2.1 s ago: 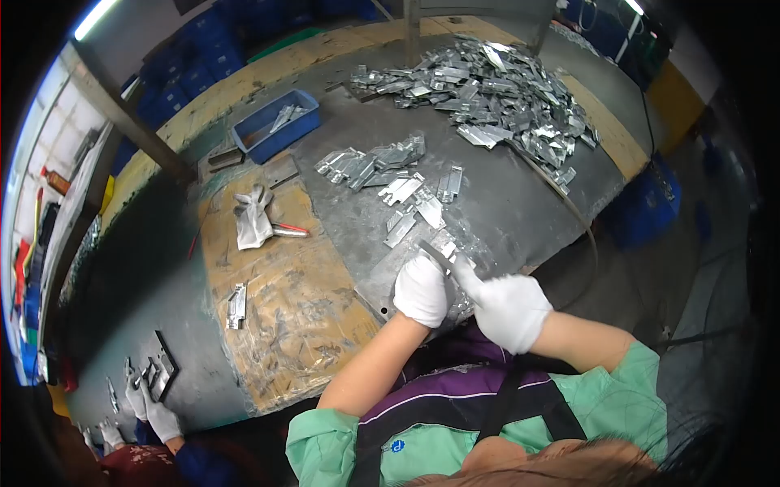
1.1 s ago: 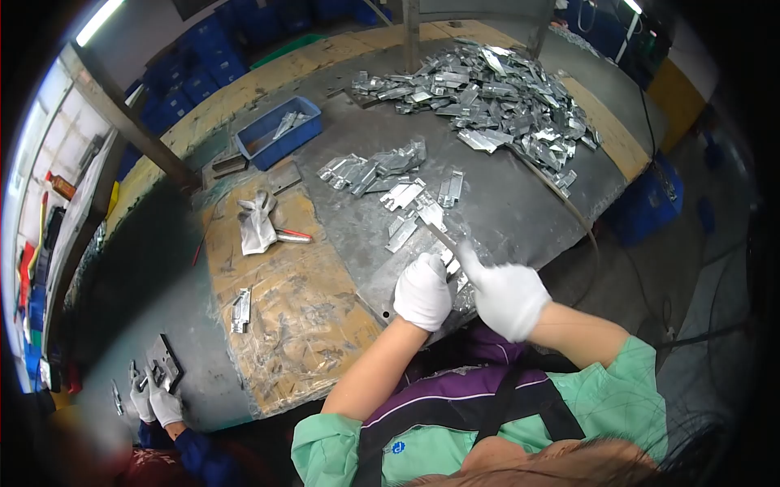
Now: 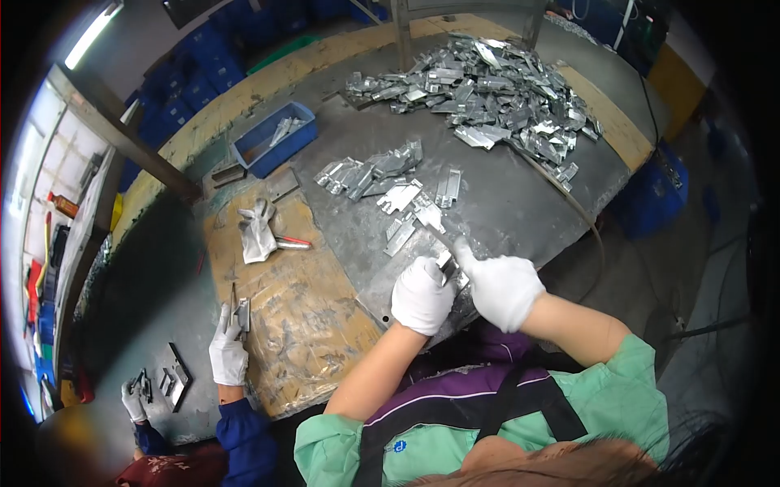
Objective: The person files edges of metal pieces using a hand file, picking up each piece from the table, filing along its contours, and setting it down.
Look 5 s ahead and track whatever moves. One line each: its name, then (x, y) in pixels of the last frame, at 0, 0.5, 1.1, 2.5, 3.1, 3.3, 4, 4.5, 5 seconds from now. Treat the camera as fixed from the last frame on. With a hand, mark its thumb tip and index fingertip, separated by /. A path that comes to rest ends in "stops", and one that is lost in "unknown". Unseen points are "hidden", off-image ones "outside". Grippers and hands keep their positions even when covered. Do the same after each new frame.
flat metal hand file: (445, 241) (461, 222) (475, 266) (464, 244) (456, 237) (465, 250) (464, 251) (472, 246) (453, 242)
left hand: (450, 278)/(437, 269) (453, 283)/(438, 250) (443, 261)/(435, 263) stops
right hand: (482, 280)/(467, 243) (455, 242)/(458, 265) (504, 301)/(489, 267) (496, 283)/(480, 250) (490, 273)/(472, 238) (501, 285)/(483, 252) (496, 287)/(480, 251) (507, 283)/(487, 249) (486, 279)/(468, 246)

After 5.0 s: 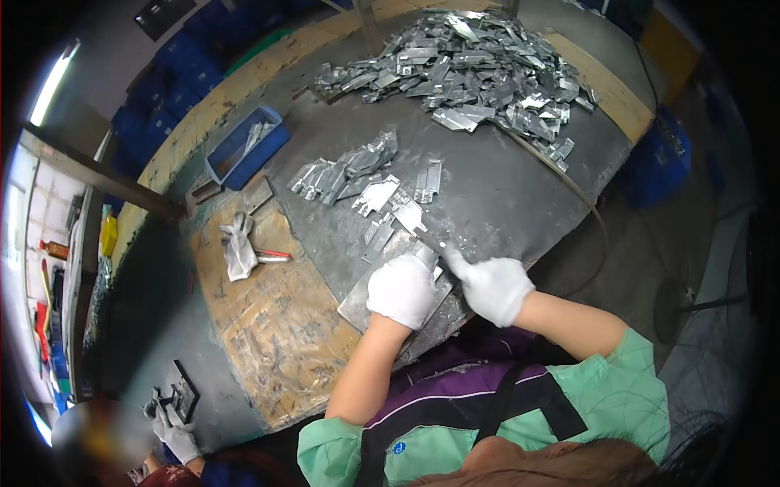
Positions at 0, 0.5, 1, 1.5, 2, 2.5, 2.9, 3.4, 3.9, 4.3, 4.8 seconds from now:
flat metal hand file: (434, 243) (424, 245) (448, 262) (384, 174) (378, 184) (370, 200) (360, 219) (463, 249) (425, 249) (454, 265) (424, 284)
notched silver metal piece: (434, 265) (430, 262) (432, 262) (383, 250) (271, 316) (213, 351) stops
notched silver metal piece: (378, 236) (378, 236) (378, 236) (378, 236) (378, 236) (375, 229) (373, 223) (370, 216) (423, 278) (404, 259) (429, 268)
left hand: (427, 264)/(420, 264) (422, 266)/(417, 266) (422, 264)/(416, 264) (384, 261)/(376, 260) (208, 335)/(201, 334) (375, 219)/(361, 229) (385, 222)/(351, 222) (378, 237)/(376, 221) (435, 281)/(426, 274) (420, 254)/(414, 254) (430, 281)/(423, 269)
right hand: (473, 281)/(452, 246) (445, 285)/(436, 258) (487, 298)/(467, 259) (444, 236)/(409, 176) (353, 323)/(347, 291) (340, 351)/(321, 307) (461, 318)/(420, 252) (485, 273)/(475, 213) (434, 291)/(425, 287) (485, 297)/(477, 263) (475, 327)/(448, 285)

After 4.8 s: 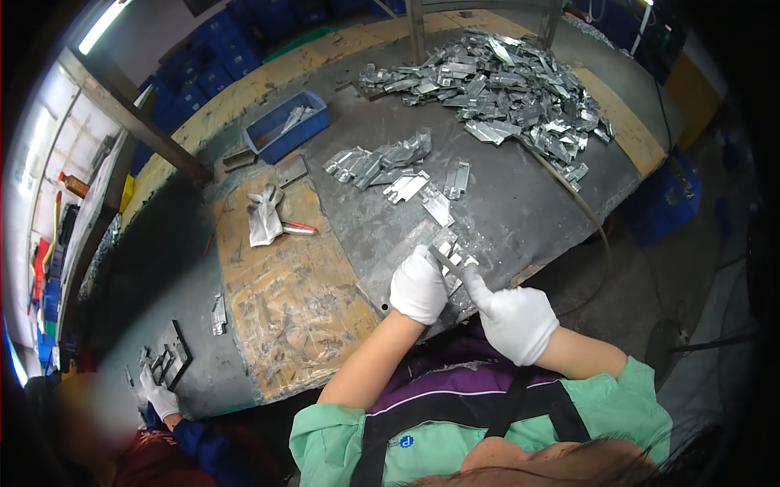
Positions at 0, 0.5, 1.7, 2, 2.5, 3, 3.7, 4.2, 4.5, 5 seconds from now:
flat metal hand file: (448, 263) (430, 238) (441, 243) (432, 226) (448, 242) (450, 266) (445, 214) (474, 240) (485, 232) (462, 234)
left hand: (449, 268)/(444, 256) (451, 269)/(441, 254) (450, 274)/(438, 260) (449, 271)/(438, 261) (451, 270)/(440, 260) (452, 271)/(440, 257) (434, 262)/(434, 259) (447, 264)/(445, 252) (441, 253)/(435, 253) (448, 249)/(440, 252)
right hand: (489, 309)/(470, 266) (473, 287)/(457, 247) (484, 290)/(468, 246) (474, 271)/(457, 226) (490, 292)/(475, 248) (494, 311)/(475, 270) (457, 257)/(466, 217) (465, 242)/(465, 264) (500, 267)/(501, 243) (492, 278)/(479, 239)

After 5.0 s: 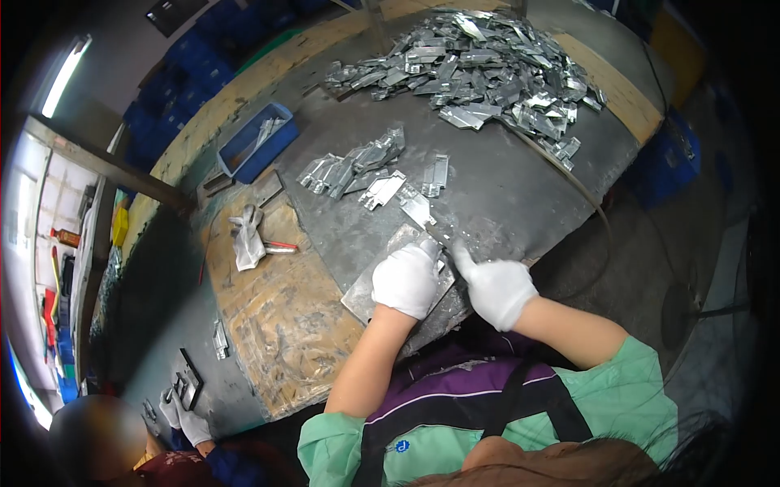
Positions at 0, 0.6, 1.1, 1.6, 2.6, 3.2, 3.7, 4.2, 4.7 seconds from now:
flat metal hand file: (442, 237) (452, 250) (438, 226) (435, 227) (456, 243) (437, 226) (455, 249) (454, 257) (442, 256)
right hand: (479, 281)/(462, 240) (493, 286)/(473, 248) (476, 264)/(458, 227) (475, 268)/(455, 228) (493, 282)/(474, 245) (480, 264)/(458, 226) (499, 284)/(477, 248) (482, 299)/(469, 262) (461, 302)/(457, 263)

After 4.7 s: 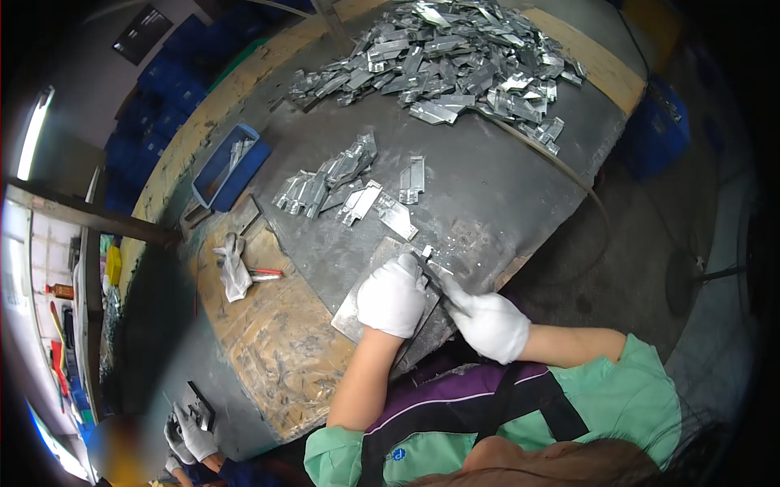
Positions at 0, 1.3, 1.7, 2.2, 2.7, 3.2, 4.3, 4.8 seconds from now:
flat metal hand file: (427, 268) (428, 235) (416, 228) (418, 231) (419, 233) (411, 245) (374, 273) (387, 294)
notched silver metal piece: (422, 261) (424, 262) (227, 319) (236, 356) stops
notched silver metal piece: (314, 197) (314, 197) (314, 197) (319, 183) (341, 235) (411, 278) stops
left hand: (415, 274)/(405, 272) (412, 269)/(406, 269) (226, 317)/(224, 329) (341, 192)/(309, 177) (356, 225)/(344, 229) (417, 285)/(399, 284) (416, 296)/(400, 288) (413, 291)/(411, 269)
right hand: (452, 314)/(442, 273) (472, 279)/(452, 238) (440, 268)/(429, 227) (445, 272)/(432, 229) (443, 273)/(431, 229) (444, 296)/(432, 256) (434, 316)/(406, 276) (448, 335)/(414, 293)

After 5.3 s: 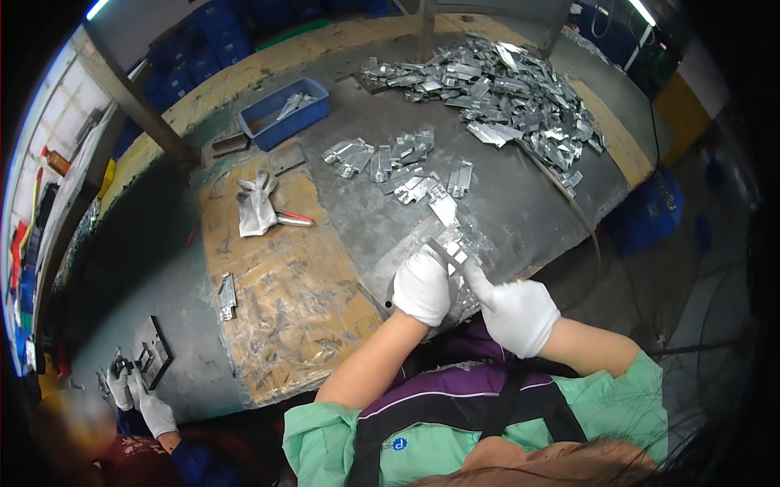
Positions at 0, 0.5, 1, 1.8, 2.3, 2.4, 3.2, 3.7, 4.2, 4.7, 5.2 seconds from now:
flat metal hand file: (447, 256) (441, 226) (455, 240) (443, 233) (455, 243) (472, 246) (450, 216) (486, 227) (477, 256) (475, 252) (468, 232)
notched silver metal piece: (450, 256) (450, 258) (452, 256) (448, 258) (450, 260) (453, 257) (456, 255) (470, 244) stops
left hand: (451, 275)/(443, 262) (448, 275)/(439, 262) (447, 272)/(441, 261) (448, 272)/(441, 259) (449, 273)/(443, 264) (452, 275)/(444, 260) (436, 269)/(441, 260) (449, 263)/(445, 261) (446, 251)/(440, 255) stops
right hand: (489, 302)/(471, 257) (478, 274)/(464, 228) (489, 287)/(480, 246) (490, 282)/(470, 238) (486, 283)/(477, 247) (501, 291)/(488, 247) (461, 265)/(456, 230) (480, 243)/(479, 263) (508, 298)/(499, 261) (507, 289)/(494, 253) (500, 274)/(487, 236)

